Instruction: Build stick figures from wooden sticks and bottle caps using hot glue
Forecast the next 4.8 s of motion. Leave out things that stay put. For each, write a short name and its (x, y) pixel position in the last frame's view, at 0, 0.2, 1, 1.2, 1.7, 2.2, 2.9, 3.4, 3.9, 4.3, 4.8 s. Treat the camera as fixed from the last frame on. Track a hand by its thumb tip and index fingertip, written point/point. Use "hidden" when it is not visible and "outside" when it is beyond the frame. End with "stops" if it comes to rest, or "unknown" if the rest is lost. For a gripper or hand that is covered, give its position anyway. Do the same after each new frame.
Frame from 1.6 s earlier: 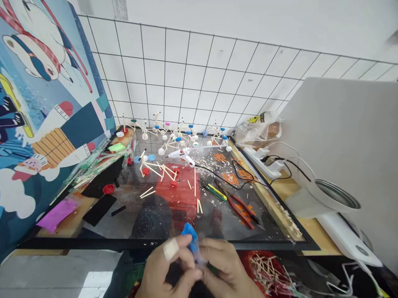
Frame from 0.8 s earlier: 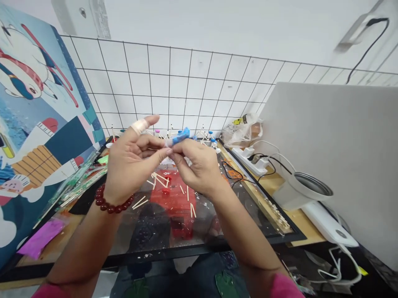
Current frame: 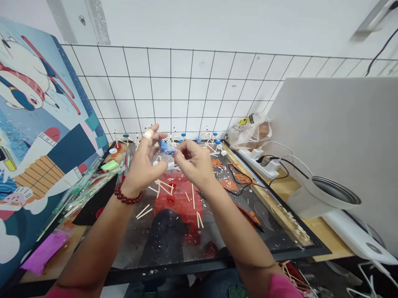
clear plastic bag of blue clay: (167, 149) (168, 144) (167, 147) (163, 150) (166, 152) (161, 147) (160, 145) (146, 141) (147, 145) (170, 153) (164, 159)
small piece of blue clay: hidden hidden hidden hidden hidden (175, 152) (176, 148) (165, 151) (147, 158) (146, 155) (145, 152)
left hand: (170, 159)/(162, 126) (165, 150)/(158, 130) (165, 151)/(154, 128) (166, 152)/(155, 134) (170, 154)/(161, 134) (163, 146)/(151, 127) (165, 147)/(152, 130) (148, 140)/(153, 140) (150, 141)/(151, 143) (169, 147)/(172, 147) (165, 147)/(162, 141)
right hand: (176, 153)/(178, 157) (178, 148)/(184, 147) (174, 155)/(170, 141) (171, 161)/(165, 145) (173, 162)/(165, 151) (176, 157)/(174, 152) (178, 151)/(180, 148) (174, 152)/(171, 151) (162, 170)/(151, 167) (179, 143)/(177, 137) (174, 154)/(171, 148)

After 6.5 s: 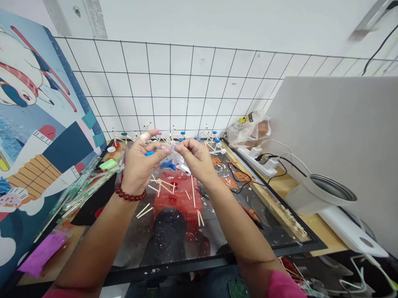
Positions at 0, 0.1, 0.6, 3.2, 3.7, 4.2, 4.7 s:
clear plastic bag of blue clay: (170, 161) (169, 163) (170, 163) hidden (58, 221) stops
small piece of blue clay: (150, 154) (151, 155) (152, 157) hidden (112, 178) (127, 185) (131, 184)
wooden stick model with red bottle caps: (162, 185) (162, 185) (162, 185) (162, 185) (153, 183) stops
right hand: (175, 145)/(179, 153) (174, 146)/(178, 154) (173, 149)/(177, 157) (176, 153)/(179, 157) (167, 185)/(173, 184) (166, 192)/(167, 189) (164, 190)/(162, 191)

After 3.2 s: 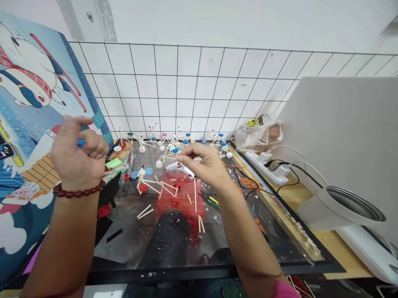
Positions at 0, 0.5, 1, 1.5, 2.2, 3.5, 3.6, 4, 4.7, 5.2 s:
small piece of blue clay: hidden (115, 178) (130, 185) (134, 185) (134, 186) (131, 190) stops
right hand: (177, 157)/(181, 162) (169, 187)/(175, 187) (168, 194)/(169, 191) (165, 192)/(164, 193) (166, 191)/(166, 191) (165, 191)/(170, 183) (165, 190)/(171, 183) (165, 190)/(171, 183) (172, 181)/(174, 174) (166, 193)/(167, 184)

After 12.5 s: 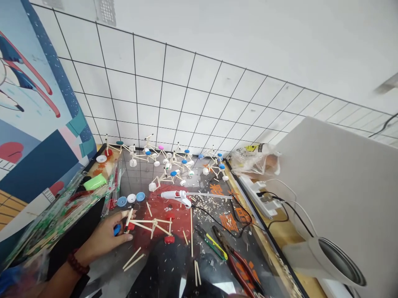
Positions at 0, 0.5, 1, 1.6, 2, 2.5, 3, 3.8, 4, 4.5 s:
wooden stick model with red bottle caps: (149, 225) (150, 224) (149, 225) (144, 228) (144, 229) (145, 228) (146, 228) (145, 228) (144, 230) (144, 239)
left hand: (132, 234)/(136, 214) (132, 232)/(137, 211) (133, 234)/(137, 212) (133, 233)/(137, 211) (134, 235)/(136, 211) (136, 237)/(137, 212) (134, 239)/(135, 209) (139, 233)/(140, 216) (137, 232)/(141, 219) (124, 228)/(132, 213)

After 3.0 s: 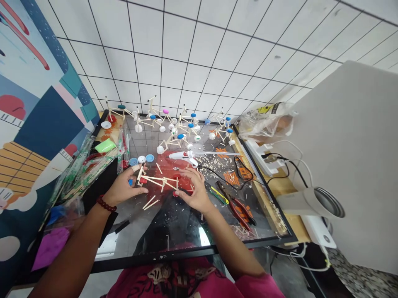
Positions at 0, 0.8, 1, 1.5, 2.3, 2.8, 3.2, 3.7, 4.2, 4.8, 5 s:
small piece of blue clay: (131, 182) (135, 184) (134, 185) (135, 187) (135, 189) (136, 189) (137, 189) (135, 191) stops
wooden stick model with red bottle caps: (158, 181) (157, 181) (156, 182) (157, 187) (160, 190) (161, 190) (162, 189) (160, 190) stops
short wooden stick: (205, 212) (205, 212) (205, 212) (205, 212) (205, 212) (205, 212) (207, 212) (175, 181) (163, 181) stops
left hand: (149, 188)/(146, 168) (152, 184)/(151, 173) (151, 182)/(152, 175) (140, 178)/(144, 168) (147, 179)/(150, 173) (146, 180)/(150, 171) (148, 180)/(151, 172) stops
right hand: (174, 192)/(179, 176) (173, 183)/(173, 184) (172, 183)/(175, 186) (169, 188)/(172, 189) (186, 209)/(183, 210) (215, 211)/(209, 211) (206, 209)/(206, 216) (176, 179)/(178, 177) (160, 183)/(162, 183) (165, 183)/(166, 185) (165, 182)/(168, 186)

